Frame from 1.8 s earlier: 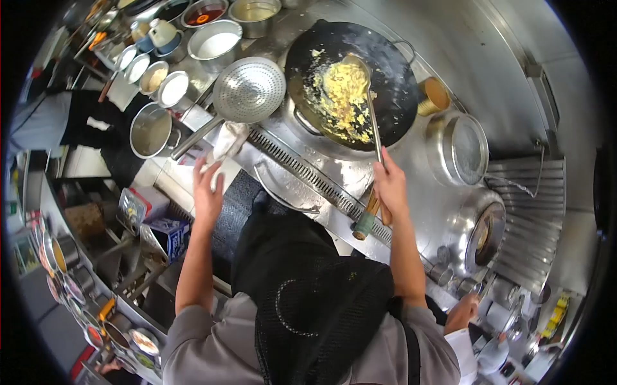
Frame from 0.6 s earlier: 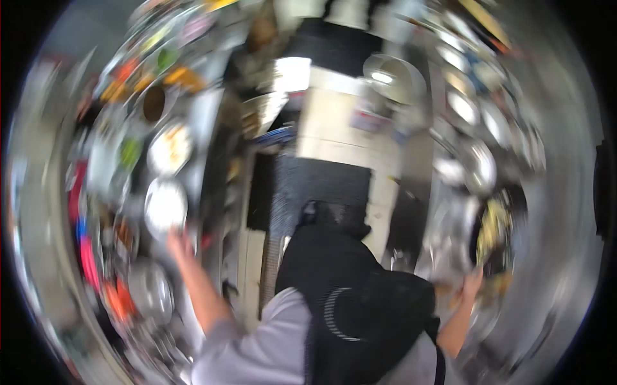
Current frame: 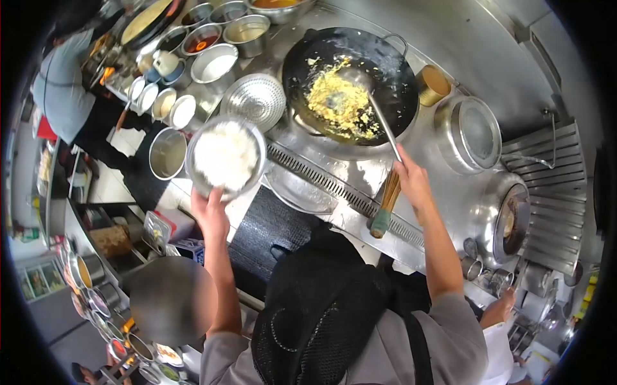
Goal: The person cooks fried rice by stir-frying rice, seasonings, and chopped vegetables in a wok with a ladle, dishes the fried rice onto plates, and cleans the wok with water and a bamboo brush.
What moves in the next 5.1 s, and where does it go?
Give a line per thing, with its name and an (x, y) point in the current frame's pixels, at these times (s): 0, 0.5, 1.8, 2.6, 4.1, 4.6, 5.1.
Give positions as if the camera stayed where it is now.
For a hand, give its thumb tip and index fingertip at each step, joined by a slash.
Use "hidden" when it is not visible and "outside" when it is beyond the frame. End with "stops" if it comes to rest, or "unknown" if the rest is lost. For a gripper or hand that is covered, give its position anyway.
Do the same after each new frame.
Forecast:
steel ladle with wooden handle: (384, 125) (418, 142) (371, 157) (366, 148) (431, 92) (366, 131) (360, 140)
shallow steel rice bowl: (227, 157) (372, 60) outside outside hidden hidden hidden
shallow steel rice bowl with brown seasoning: (170, 355) (170, 355) (170, 355) (170, 350) (347, 13) (161, 288) (205, 371)
left hand: (219, 187)/(209, 172) (345, 69)/(349, 66) (214, 384)/(225, 376) (184, 350)/(183, 346) (328, 40)/(326, 39) (177, 302)/(175, 301) (221, 361)/(230, 361)
right hand: (400, 165)/(401, 145) (437, 185)/(436, 165) (384, 177)/(386, 155) (383, 178)/(385, 156) (449, 158)/(453, 133) (384, 151)/(385, 128) (371, 167)/(376, 149)

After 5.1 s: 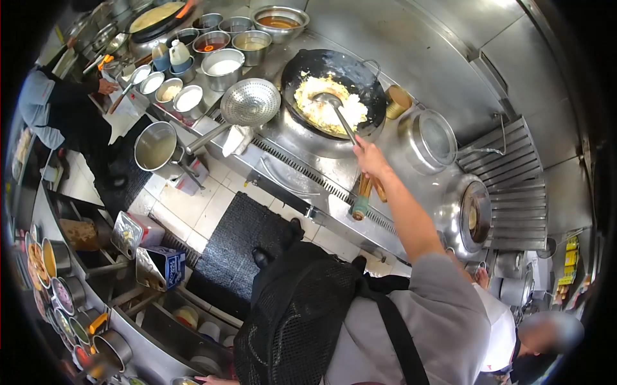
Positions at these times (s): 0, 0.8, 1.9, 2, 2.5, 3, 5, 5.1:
black wok: (334, 93) (334, 93) (334, 93) (334, 93) (334, 93) (334, 93) (318, 115) (319, 114)
steel ladle with wooden handle: (346, 127) (398, 94) (357, 125) (364, 111) (358, 126) (355, 116) (358, 155) (354, 168)
white cloth: (237, 141) (237, 141) (237, 141) (237, 141) (243, 141) (275, 122) (300, 169) (303, 163)
left hand: (202, 373)/(211, 374) (177, 223)/(178, 229) (312, 119)/(306, 117) (318, 125)/(313, 122) (241, 144)/(232, 141) (273, 114)/(272, 112) (304, 157)/(303, 150) (308, 153)/(308, 148)
right hand: (356, 146)/(358, 135) (401, 107)/(396, 105) (370, 152)/(371, 133) (375, 143)/(377, 123) (362, 158)/(366, 141) (363, 141)/(366, 124) (386, 186)/(380, 168) (390, 191)/(383, 172)

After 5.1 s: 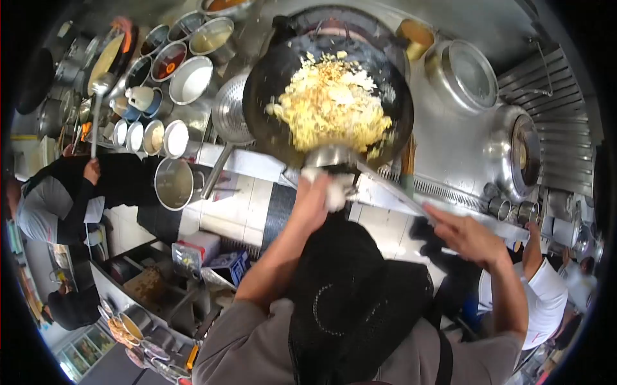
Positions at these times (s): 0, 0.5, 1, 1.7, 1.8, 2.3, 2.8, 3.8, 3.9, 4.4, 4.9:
black wok: (328, 102) (332, 64) (339, 56) (337, 57) (336, 56) (338, 57) (339, 62) (327, 114) (333, 90) (336, 96) (333, 77)
steel ladle with wooden handle: (390, 188) (377, 98) (372, 112) (391, 118) (383, 102) (357, 54) (395, 117) (379, 182) (374, 146) (393, 173) (378, 125)
white cloth: (328, 190) (327, 130) (327, 124) (329, 125) (329, 126) (330, 126) (330, 129) (325, 193) (335, 156) (326, 183) (327, 169)
left hand: (330, 168)/(329, 160) (325, 122)/(327, 121) (325, 110)/(327, 109) (331, 113)/(330, 110) (332, 114)/(331, 110) (330, 115)/(326, 113) (331, 117)/(334, 113) (324, 170)/(327, 162) (330, 149)/(331, 145) (326, 162)/(328, 157) (326, 149)/(325, 143)
right hand: (438, 214)/(427, 186) (405, 166)/(407, 138) (390, 149)/(390, 126) (412, 153)/(411, 132) (402, 134)/(402, 109) (366, 107)/(372, 81) (421, 154)/(423, 137) (421, 213)/(412, 188) (406, 183)/(398, 157) (429, 206)/(421, 180) (398, 174)/(400, 150)

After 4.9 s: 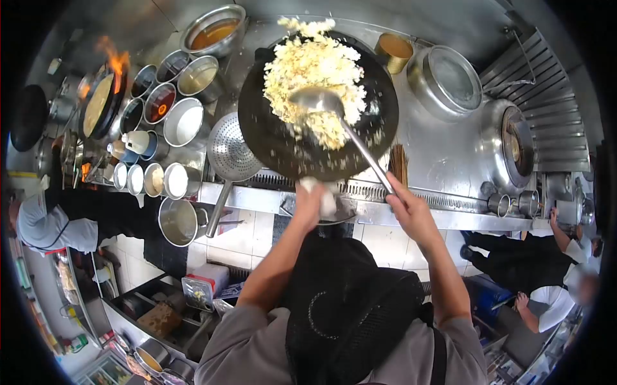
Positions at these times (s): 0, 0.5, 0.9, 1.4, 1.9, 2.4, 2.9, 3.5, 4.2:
black wok: (318, 106) (322, 87) (320, 85) (321, 85) (321, 83) (322, 89) (322, 129) (313, 128) (320, 83)
steel ladle with wooden handle: (365, 152) (366, 131) (372, 131) (346, 129) (353, 96) (386, 144) (366, 163) (372, 174) (329, 153)
white cloth: (323, 197) (315, 156) (316, 156) (318, 154) (316, 153) (318, 158) (325, 227) (319, 196) (312, 149)
left hand: (320, 179)/(318, 172) (311, 145)/(311, 141) (313, 145)/(312, 139) (312, 142)/(310, 140) (311, 141)/(303, 139) (318, 146)/(321, 145) (324, 212)/(321, 203) (316, 190)/(316, 185) (322, 139)/(328, 142)
right hand: (389, 196)/(389, 173) (380, 170)/(379, 147) (376, 182)/(378, 158) (356, 159)/(354, 136) (354, 142)/(358, 114) (410, 187)/(411, 169) (393, 197)/(387, 178) (400, 205)/(392, 186) (349, 130)/(326, 117)

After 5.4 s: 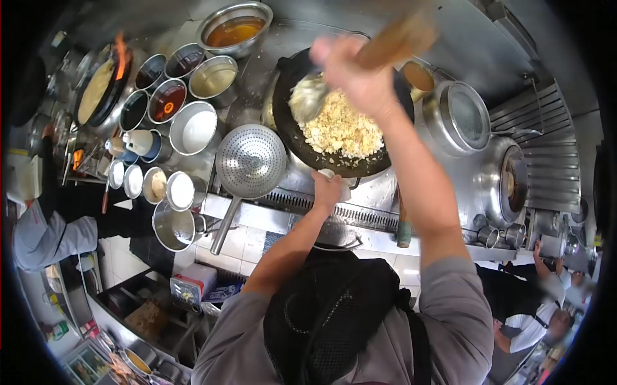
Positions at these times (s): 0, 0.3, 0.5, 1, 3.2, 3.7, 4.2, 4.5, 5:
steel ladle with wooden handle: (347, 67) (403, 156) (410, 158) (400, 111) (405, 172) (410, 112) (354, 45) (341, 83) (420, 163)
white cloth: (337, 186) (338, 186) (335, 186) (330, 187) (330, 188) (324, 185) (327, 185) (329, 184) (331, 190)
left hand: (335, 174)/(326, 169) (335, 172)/(324, 170) (336, 176)/(324, 174) (332, 174)/(324, 169) (331, 177)/(324, 167) (327, 174)/(326, 164) (328, 172)/(320, 166) (328, 170)/(323, 165) (337, 178)/(337, 175)
right hand: (315, 43)/(333, 64) (348, 119)/(369, 132) (404, 124)/(403, 145) (425, 60)/(423, 80) (426, 137)/(424, 161) (443, 56)/(441, 74) (317, 9)/(329, 26) (282, 80)/(307, 87) (428, 123)/(424, 140)

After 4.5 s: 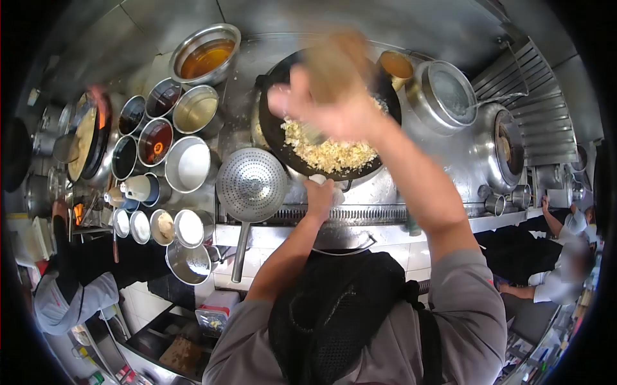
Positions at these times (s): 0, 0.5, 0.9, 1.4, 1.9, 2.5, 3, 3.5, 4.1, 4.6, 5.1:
black wok: (330, 114) (331, 118) (331, 115) (328, 117) (345, 145) (346, 151) (333, 120) (330, 115) stops
steel ladle with wooden handle: (323, 91) (415, 147) (407, 105) (358, 92) (410, 134) (493, 184) (400, 165) (381, 102) (306, 123) (418, 144) (378, 97)
white cloth: (332, 192) (336, 197) (333, 194) (331, 194) (345, 222) (343, 221) (336, 198) (332, 198) stops
left hand: (327, 178)/(322, 174) (338, 185)/(338, 181) (335, 184)/(334, 178) (334, 185)/(333, 184) (348, 217)/(348, 214) (343, 207)/(342, 202) (337, 186)/(333, 179) (333, 186)/(329, 178) (330, 182)/(328, 180) (334, 185)/(335, 177) (333, 185)/(337, 180)
right hand: (270, 112)/(295, 113) (418, 117)/(417, 134) (428, 71)/(428, 85) (337, 40)/(342, 54) (401, 81)/(406, 101) (553, 154)/(532, 176) (410, 141)/(414, 161) (407, 62)/(410, 82) (285, 100)/(295, 97) (421, 116)/(429, 132) (394, 57)/(394, 74)

